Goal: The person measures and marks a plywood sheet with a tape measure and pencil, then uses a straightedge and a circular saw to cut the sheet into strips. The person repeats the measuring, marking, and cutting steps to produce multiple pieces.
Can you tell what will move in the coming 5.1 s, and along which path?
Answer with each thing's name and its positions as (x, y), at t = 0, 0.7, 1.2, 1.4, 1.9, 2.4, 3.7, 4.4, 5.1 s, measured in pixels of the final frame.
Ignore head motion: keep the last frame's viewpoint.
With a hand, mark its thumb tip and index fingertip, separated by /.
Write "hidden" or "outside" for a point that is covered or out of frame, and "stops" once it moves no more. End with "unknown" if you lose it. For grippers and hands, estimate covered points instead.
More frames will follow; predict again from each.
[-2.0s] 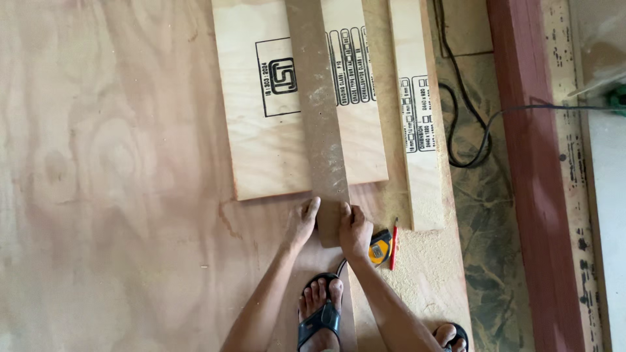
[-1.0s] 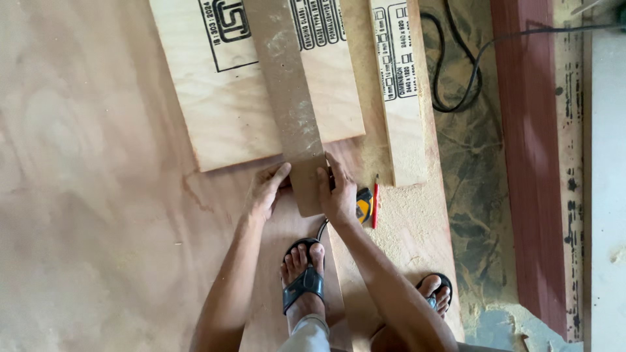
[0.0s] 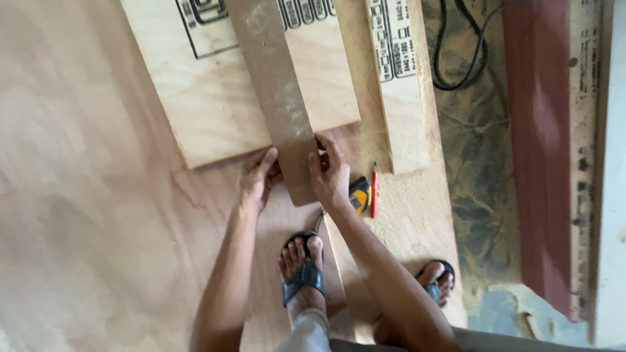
long brown straightedge: (275, 88) (274, 92) (274, 92) (265, 81) outside outside outside outside outside
left hand: (273, 153)/(282, 150) (271, 151)/(280, 149) (275, 149)/(277, 156) (252, 108)/(242, 90) (261, 48)/(251, 2) outside outside outside outside
right hand: (314, 154)/(317, 135) (311, 154)/(315, 135) (311, 153)/(313, 135) (307, 143)/(311, 126) (321, 131)/(328, 115) (303, 17)/outside outside outside outside

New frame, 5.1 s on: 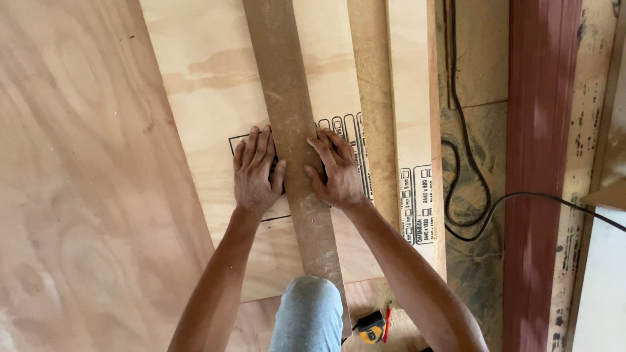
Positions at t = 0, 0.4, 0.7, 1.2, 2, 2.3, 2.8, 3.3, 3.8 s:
long brown straightedge: (291, 122) (314, 236) (314, 236) (314, 236) (314, 236) (314, 236) (314, 236) (283, 102) (281, 101)
yellow and black tape measure: (371, 329) (371, 329) (371, 329) (376, 341) stops
left hand: (282, 158)/(271, 133) (295, 163)/(283, 136) (309, 172)/(300, 145) (312, 174)/(301, 146) (310, 175)/(302, 148) (308, 174)/(299, 147) (310, 173)/(293, 144) (304, 103)/(270, 79) (303, 95)/(269, 70)
right hand: (308, 166)/(313, 137) (325, 176)/(332, 151) (370, 288)/(372, 277) (374, 342)/(394, 321) (352, 289)/(365, 274) (342, 290)/(349, 273) (349, 242)/(363, 220) (329, 183)/(345, 157) (330, 172)/(345, 147)

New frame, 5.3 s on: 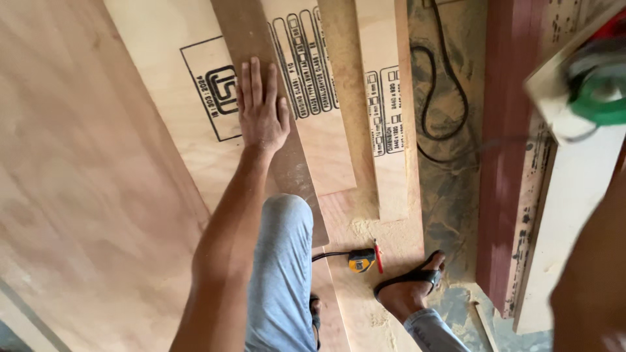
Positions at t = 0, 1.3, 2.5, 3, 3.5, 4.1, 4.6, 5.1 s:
green circular saw: hidden (360, 225) (350, 198) (347, 171) (338, 137) (326, 91) (320, 72) (323, 81)
left hand: (282, 98)/(272, 65) (286, 130)/(276, 100) (284, 135)/(275, 104) (285, 134)/(275, 104) (284, 132)/(276, 101) (284, 127)/(275, 97) (282, 121)/(270, 92) (239, 13)/outside

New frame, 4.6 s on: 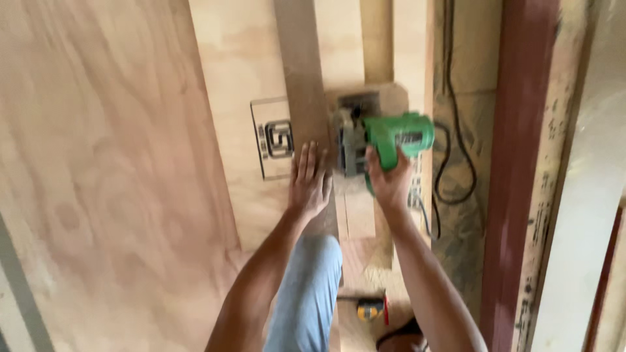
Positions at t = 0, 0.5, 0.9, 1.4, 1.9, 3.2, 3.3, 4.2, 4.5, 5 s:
green circular saw: (379, 137) (378, 148) (378, 136) (374, 83) (369, 37) outside outside outside outside outside
left hand: (330, 172)/(324, 147) (313, 85)/(312, 55) (313, 83)/(311, 53) (312, 80)/(309, 50) (314, 81)/(309, 52) outside outside outside outside outside
right hand: (371, 148)/(374, 152) (371, 161)/(373, 165) (372, 145)/(373, 152) (368, 83)/(369, 92) (362, 28)/(362, 39) outside outside outside outside outside

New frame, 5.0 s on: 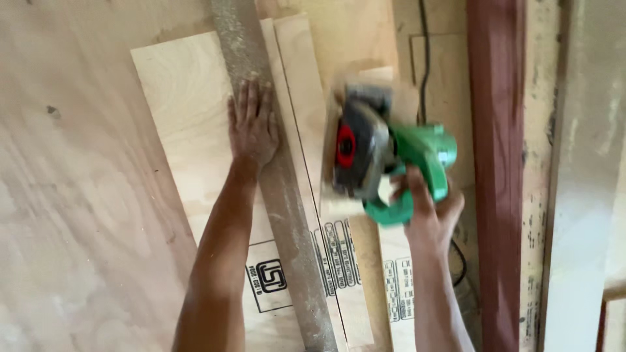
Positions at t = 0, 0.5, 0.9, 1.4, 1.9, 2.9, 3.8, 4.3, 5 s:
green circular saw: (386, 152) (391, 254) (406, 325) (412, 326) (565, 318) (605, 286) stops
plywood strip with oval printed labels: (321, 186) (321, 186) (321, 186) (321, 186) (321, 186) (321, 186) (364, 252) (373, 232) outside
left hand: (270, 114)/(264, 85) (304, 249)/(296, 223) (315, 277)/(291, 247) outside outside outside (314, 336)/(306, 322) (313, 338)/(303, 318) (319, 336)/(309, 321)
right hand: (409, 170)/(404, 165) (445, 298)/(429, 289) outside outside outside outside (363, 316)/(363, 303) (369, 256)/(374, 241) (400, 328)/(413, 317)

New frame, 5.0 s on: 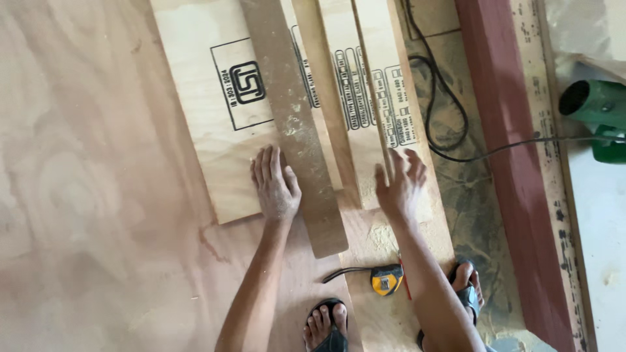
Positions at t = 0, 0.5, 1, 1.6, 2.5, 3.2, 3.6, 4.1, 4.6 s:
long brown straightedge: (292, 112) (292, 112) (290, 119) (293, 109) (303, 114) (305, 118) (308, 112) (312, 104) (314, 100)
plywood strip with printed dimensions: (391, 98) (393, 80) (390, 89) stops
right hand: (379, 170)/(391, 153) (394, 142)/(398, 123) (327, 205)/(344, 194) (330, 208)/(334, 201) (330, 206)/(331, 200) (335, 204)/(335, 194) stops

